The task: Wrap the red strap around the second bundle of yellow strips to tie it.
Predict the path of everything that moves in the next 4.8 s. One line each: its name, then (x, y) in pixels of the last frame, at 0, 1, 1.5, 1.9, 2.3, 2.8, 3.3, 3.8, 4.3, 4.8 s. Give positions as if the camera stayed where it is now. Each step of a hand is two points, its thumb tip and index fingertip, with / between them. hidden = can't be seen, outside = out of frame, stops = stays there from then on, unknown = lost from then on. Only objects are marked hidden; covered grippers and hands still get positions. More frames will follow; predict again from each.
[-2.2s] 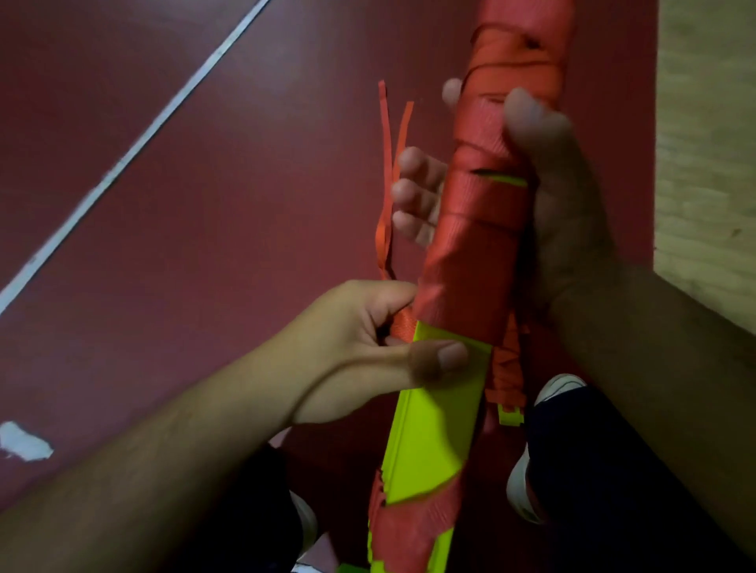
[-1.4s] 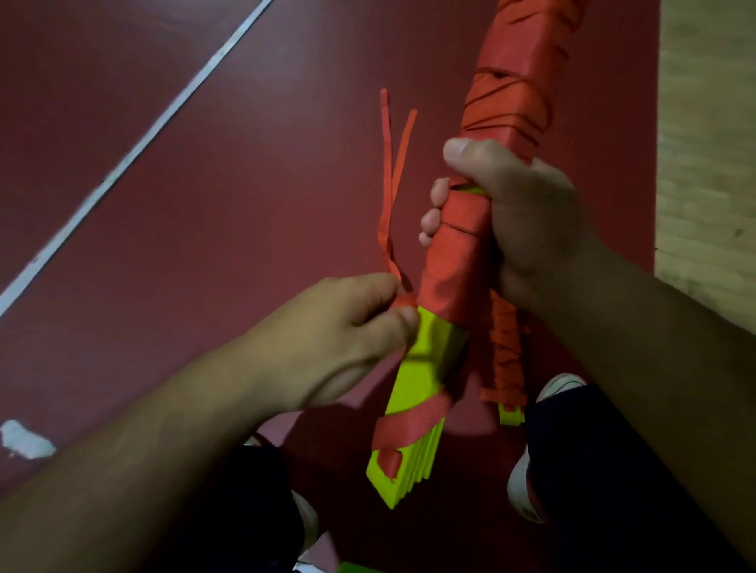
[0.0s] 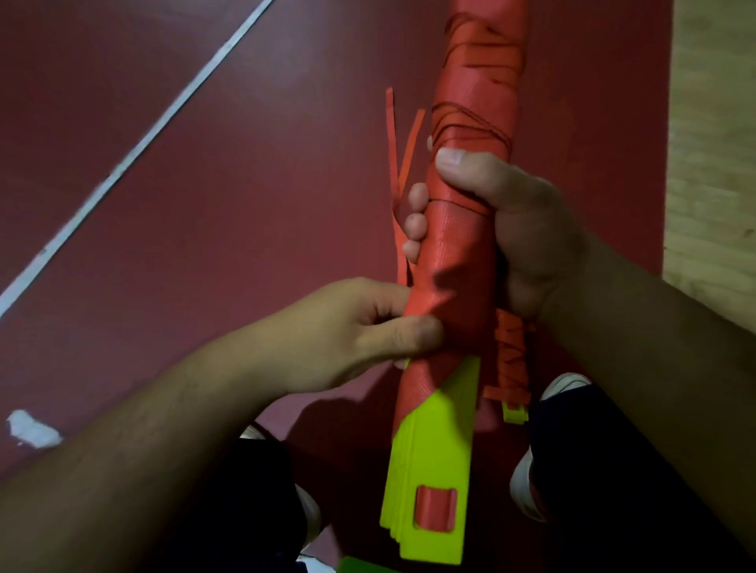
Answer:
bundle of yellow strips wrapped in red: (455, 260) (459, 251) (457, 234) (466, 251) (454, 233) (450, 256) (461, 234) (464, 221) (466, 244) (459, 239)
red strap: (403, 254) (384, 261) (380, 258) (378, 262) (381, 257) (390, 263) (380, 255) (381, 281) (384, 263) (374, 262)
left hand: (453, 323)/(416, 352) (356, 329)/(393, 345) (466, 356)/(406, 325) (457, 356)/(428, 349) (450, 353)/(394, 334) (437, 363)/(402, 348) (390, 296)/(376, 327) (429, 317)/(382, 314) (446, 336)/(404, 350) (457, 352)/(407, 347)
right hand: (434, 159)/(421, 167) (443, 153)/(436, 151) (436, 161)/(460, 153) (461, 127)/(434, 149) (430, 155)/(452, 149) (428, 156)/(429, 170) (436, 155)/(444, 154) (467, 127)/(459, 134) (442, 157)/(445, 162) (443, 154)/(433, 145)

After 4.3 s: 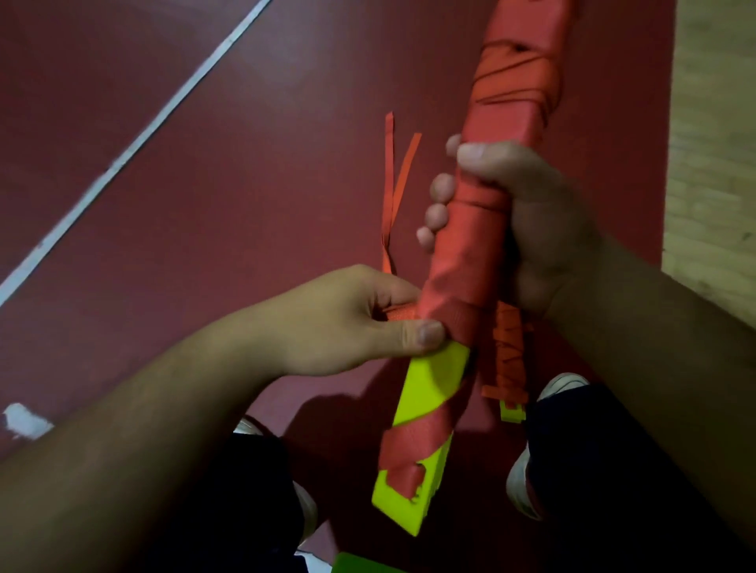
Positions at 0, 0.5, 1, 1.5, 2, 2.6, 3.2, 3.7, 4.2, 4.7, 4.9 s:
bundle of yellow strips wrapped in red: (470, 242) (463, 236) (464, 225) (468, 212) (460, 228) (457, 220) (473, 230) (453, 218) (445, 211) (467, 223) (459, 223)
red strap: (387, 260) (378, 259) (375, 262) (384, 249) (384, 274) (383, 260) (390, 258) (371, 251) (373, 249) (378, 273) (369, 265)
left hand: (448, 334)/(406, 348) (460, 349)/(409, 344) (437, 325)/(388, 327) (440, 326)/(400, 324) (412, 331)/(391, 357) (434, 340)/(409, 329) (437, 316)/(428, 338) (444, 336)/(407, 319) (448, 333)/(402, 311) (455, 363)/(413, 348) (447, 346)/(396, 333)
right hand: (448, 154)/(451, 159) (449, 151)/(438, 142) (433, 167)/(455, 157) (477, 127)/(461, 139) (438, 159)/(445, 168) (442, 159)/(442, 160) (447, 161)/(433, 144) (427, 165)/(448, 155) (428, 147)/(447, 158) (438, 170)/(443, 149) (430, 168)/(455, 147)

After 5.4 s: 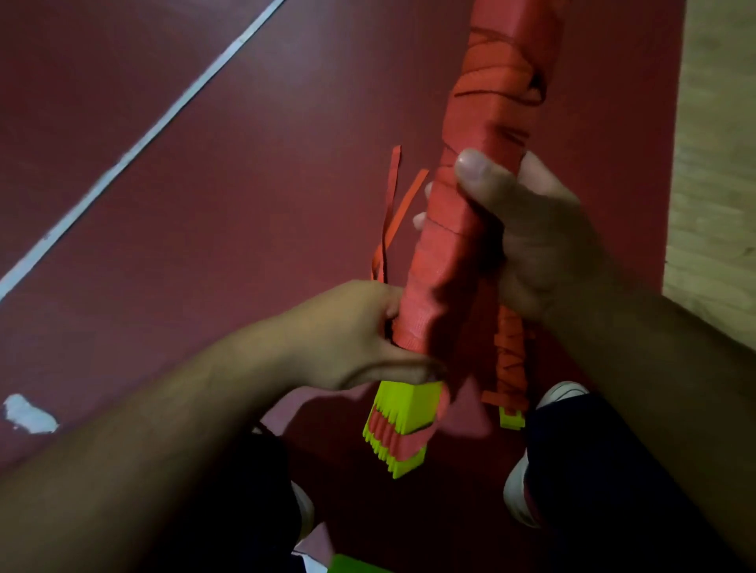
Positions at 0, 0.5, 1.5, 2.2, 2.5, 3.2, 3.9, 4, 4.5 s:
bundle of yellow strips wrapped in red: (458, 225) (463, 221) (459, 221) (469, 209) (471, 209) (469, 211) (491, 210) (491, 211) (485, 214)
red strap: (378, 266) (384, 263) (380, 261) (383, 264) (387, 256) (382, 259) (388, 286) (381, 274) (397, 290)
left hand: (442, 366)/(415, 352) (444, 341)/(407, 317) (442, 356)/(419, 327) (444, 326)/(409, 328) (449, 338)/(412, 318) (447, 339)/(407, 320) (441, 328)/(416, 289) (427, 301)/(414, 282) (390, 278)/(403, 299)
right hand: (454, 165)/(445, 162) (447, 176)/(456, 171) (451, 172)/(451, 157) (435, 203)/(447, 177) (439, 196)/(450, 177) (438, 193)/(453, 173) (472, 158)/(480, 131) (473, 157)/(482, 125) (459, 170)/(470, 133)

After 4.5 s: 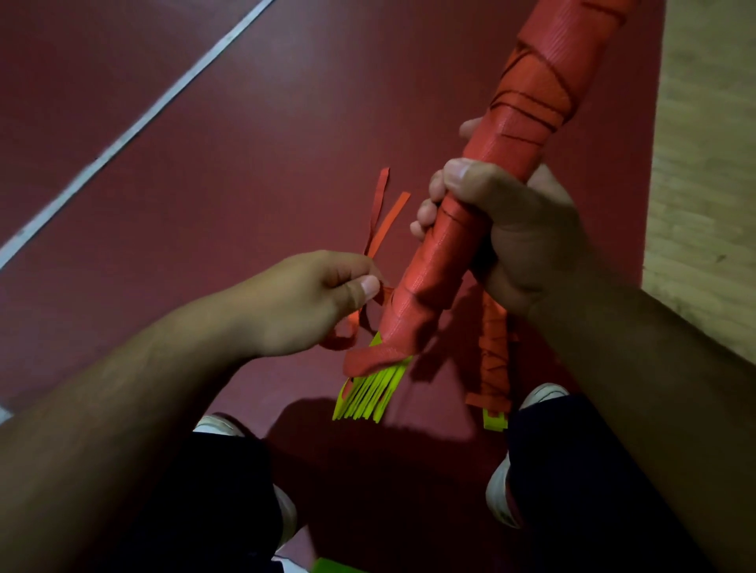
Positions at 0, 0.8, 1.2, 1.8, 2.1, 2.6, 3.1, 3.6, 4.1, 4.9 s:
bundle of yellow strips wrapped in red: (467, 219) (493, 193) (470, 207) (477, 197) (493, 203) (459, 209) (477, 218) (466, 210) (463, 204) (466, 215)
red strap: (380, 293) (374, 276) (367, 294) (363, 263) (365, 258) (359, 275) (361, 282) (377, 315) (366, 268) (364, 270)
left hand: (373, 281)/(386, 302) (426, 324)/(387, 307) (411, 310)/(374, 324) (424, 322)/(381, 317) (437, 342)/(406, 345) (447, 353)/(396, 326) (458, 372)/(427, 359) (425, 336)/(368, 338) (430, 335)/(366, 329) (451, 344)/(394, 347)
right hand: (441, 175)/(452, 138) (508, 119)/(471, 101) (451, 167)/(462, 159) (470, 144)/(488, 142) (534, 102)/(481, 109) (434, 164)/(465, 159) (458, 155)/(456, 136) (440, 167)/(465, 148) (446, 148)/(475, 145) (472, 117)/(473, 144)

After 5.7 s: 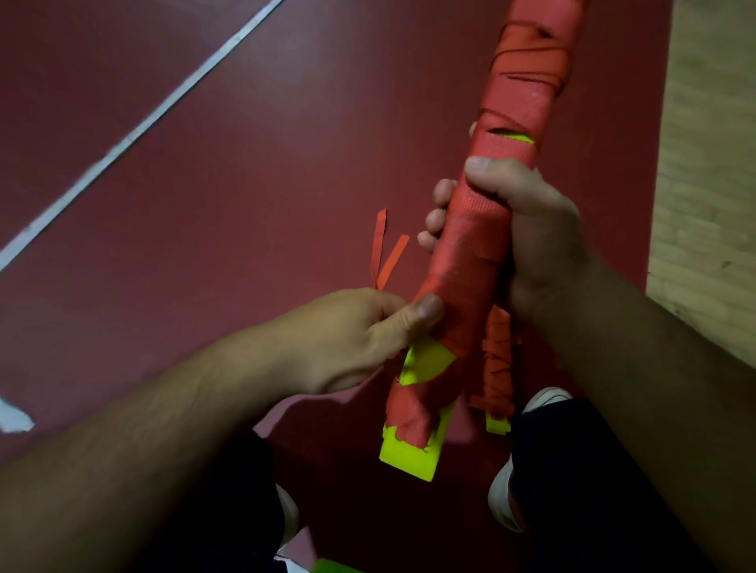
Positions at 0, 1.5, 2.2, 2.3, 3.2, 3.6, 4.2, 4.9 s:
bundle of yellow strips wrapped in red: (478, 225) (478, 210) (498, 210) (495, 221) (483, 205) (483, 207) (490, 215) (469, 213)
left hand: (443, 299)/(401, 352) (446, 344)/(394, 329) (470, 357)/(419, 348) (471, 372)/(420, 365) (439, 346)/(397, 341) (449, 351)/(402, 346) (449, 352)/(440, 373) (428, 337)/(394, 351)
right hand: (462, 170)/(460, 159) (461, 159)/(472, 148) (519, 124)/(483, 119) (499, 136)/(470, 138) (476, 154)/(473, 151) (474, 158)/(475, 151) (512, 124)/(457, 122) (443, 178)/(440, 147)

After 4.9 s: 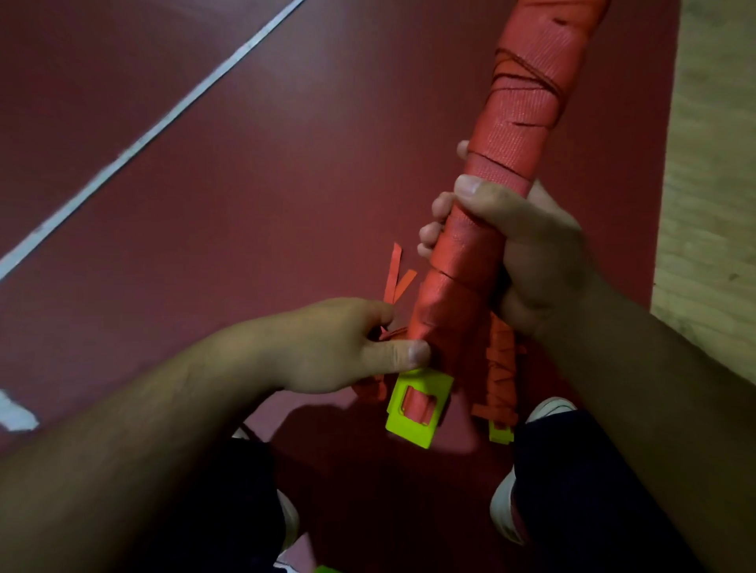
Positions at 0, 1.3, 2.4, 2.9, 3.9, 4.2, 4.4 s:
bundle of yellow strips wrapped in red: (478, 225) (482, 214) (481, 223) (497, 212) (482, 212) stops
red strap: (391, 295) (402, 290) (398, 290) (401, 277) (402, 267) stops
left hand: (436, 347)/(401, 360) (445, 326)/(387, 333) (468, 364)/(402, 354) (457, 341)/(396, 336) (433, 336)/(388, 331) (433, 336)/(375, 326) (432, 331)/(382, 323)
right hand: (454, 190)/(450, 160) (461, 175)/(483, 155) (460, 184)/(468, 188) (491, 155)/(495, 165) (468, 173)/(472, 170) stops

